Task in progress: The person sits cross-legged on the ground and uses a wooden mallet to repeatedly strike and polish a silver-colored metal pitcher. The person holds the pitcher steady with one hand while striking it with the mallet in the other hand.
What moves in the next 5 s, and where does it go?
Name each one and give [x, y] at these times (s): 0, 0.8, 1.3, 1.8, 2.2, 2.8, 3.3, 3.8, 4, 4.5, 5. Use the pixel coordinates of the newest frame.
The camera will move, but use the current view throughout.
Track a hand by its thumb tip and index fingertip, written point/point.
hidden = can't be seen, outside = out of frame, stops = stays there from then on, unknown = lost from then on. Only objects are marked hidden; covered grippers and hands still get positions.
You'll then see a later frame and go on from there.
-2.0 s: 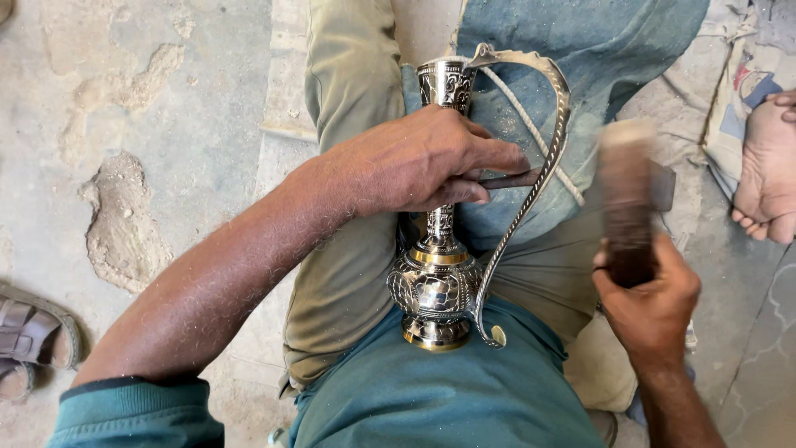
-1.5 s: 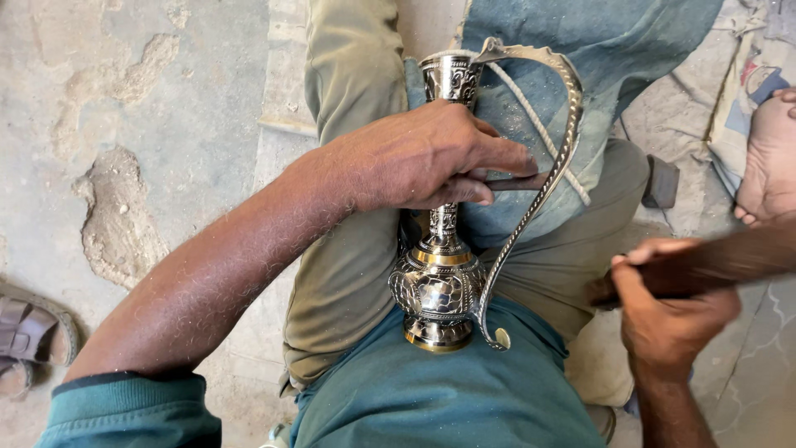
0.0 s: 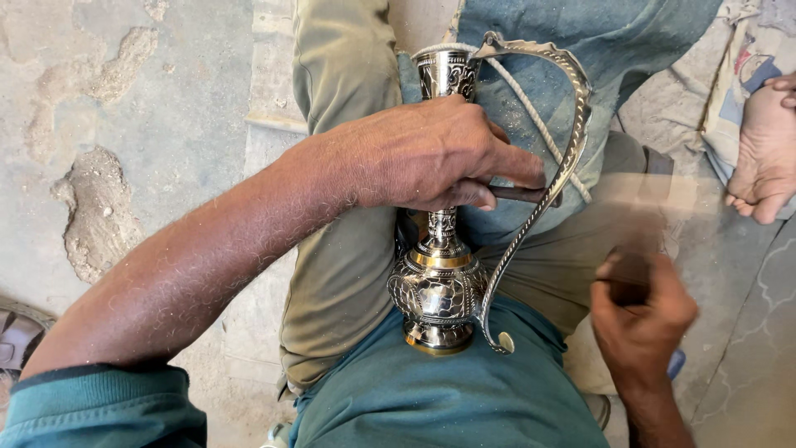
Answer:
wooden mallet stick: [634, 239] [641, 236] [697, 247] [648, 162] [634, 171] [627, 189] [622, 193] [618, 207] [700, 246] [699, 253] [652, 212]
small metal chisel: [516, 194] [512, 190] [517, 147] [517, 141] [520, 146] [520, 154] [512, 168] [512, 174] [512, 175] [514, 173] [508, 178]
left hand: [492, 210]/[548, 174] [491, 202]/[546, 167] [500, 173]/[527, 125] [499, 169]/[529, 115] [497, 175]/[535, 118] [496, 183]/[538, 131] [496, 192]/[543, 146] [491, 196]/[546, 151] stops
right hand: [597, 276]/[621, 264] [580, 277]/[608, 259] [611, 262]/[642, 235] [636, 226]/[650, 202] [627, 224]/[642, 199] [615, 233]/[631, 210] [606, 242]/[627, 228] [612, 244]/[637, 233] [609, 243]/[638, 232] [610, 246]/[633, 245] [603, 248]/[628, 234]

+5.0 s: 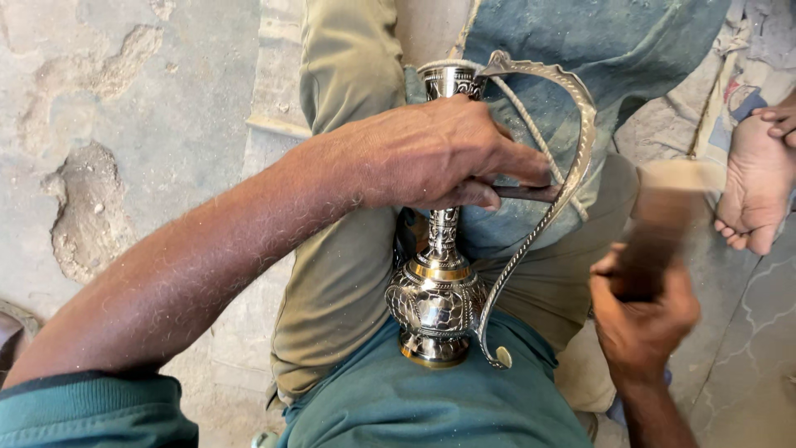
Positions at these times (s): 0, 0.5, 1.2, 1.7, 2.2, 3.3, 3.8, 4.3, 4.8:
wooden mallet stick: [654, 234] [620, 234] [716, 178] [725, 175] [660, 194] [678, 205] [652, 209] [636, 209] [620, 217]
small metal chisel: [520, 193] [524, 191] [532, 140] [536, 146] [532, 156] [530, 170] [528, 173] stops
left hand: [499, 210]/[560, 168] [502, 205]/[561, 168] [518, 168]/[550, 115] [510, 172]/[543, 124] [508, 182]/[548, 131] [508, 192]/[559, 148] stops
right hand: [605, 266]/[629, 254] [600, 272]/[621, 269] [638, 241]/[657, 213] [635, 234]/[655, 203] [625, 242]/[640, 215] [621, 251]/[644, 235] [620, 255]/[641, 237] [616, 251]/[638, 242] [616, 252]/[645, 236]

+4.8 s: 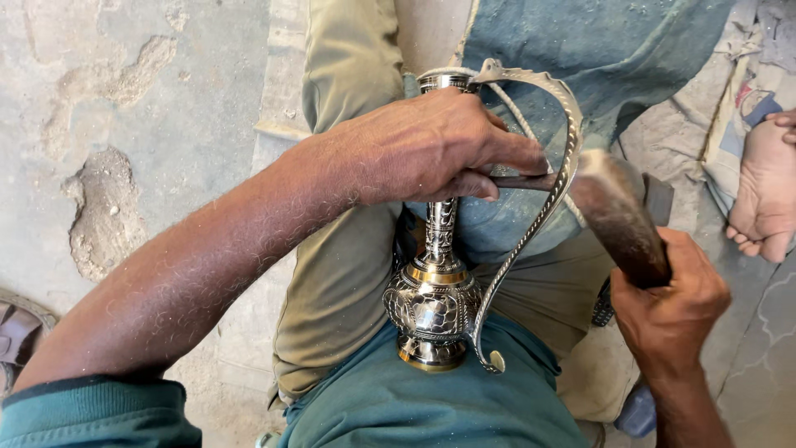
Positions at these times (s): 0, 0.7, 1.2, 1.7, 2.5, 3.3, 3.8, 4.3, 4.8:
wooden mallet stick: [621, 221] [656, 233] [622, 240] [665, 276] [618, 176] [673, 194] [666, 194] [645, 172] [658, 173]
small metal chisel: [520, 183] [521, 180] [387, 181] [533, 162] [524, 174] [533, 156] [531, 157] [527, 143] [535, 150]
engraved silver pitcher: [438, 251] [445, 253] [472, 246] [484, 243] [470, 244] [477, 240] [471, 241] stops
left hand: [498, 198]/[553, 156] [494, 185]/[549, 151] [404, 194]/[399, 158] [518, 195]/[527, 159] [518, 199]/[532, 164] [520, 185]/[537, 143] [517, 191]/[527, 156] [513, 177]/[527, 139] [520, 177]/[541, 138]
right hand: [618, 257]/[646, 240] [594, 274]/[620, 255] [575, 258]/[595, 249] [602, 272]/[626, 257] [605, 248]/[622, 224] [614, 241]/[630, 205] [614, 245]/[627, 216] [613, 238]/[632, 217] [620, 238]/[631, 206]

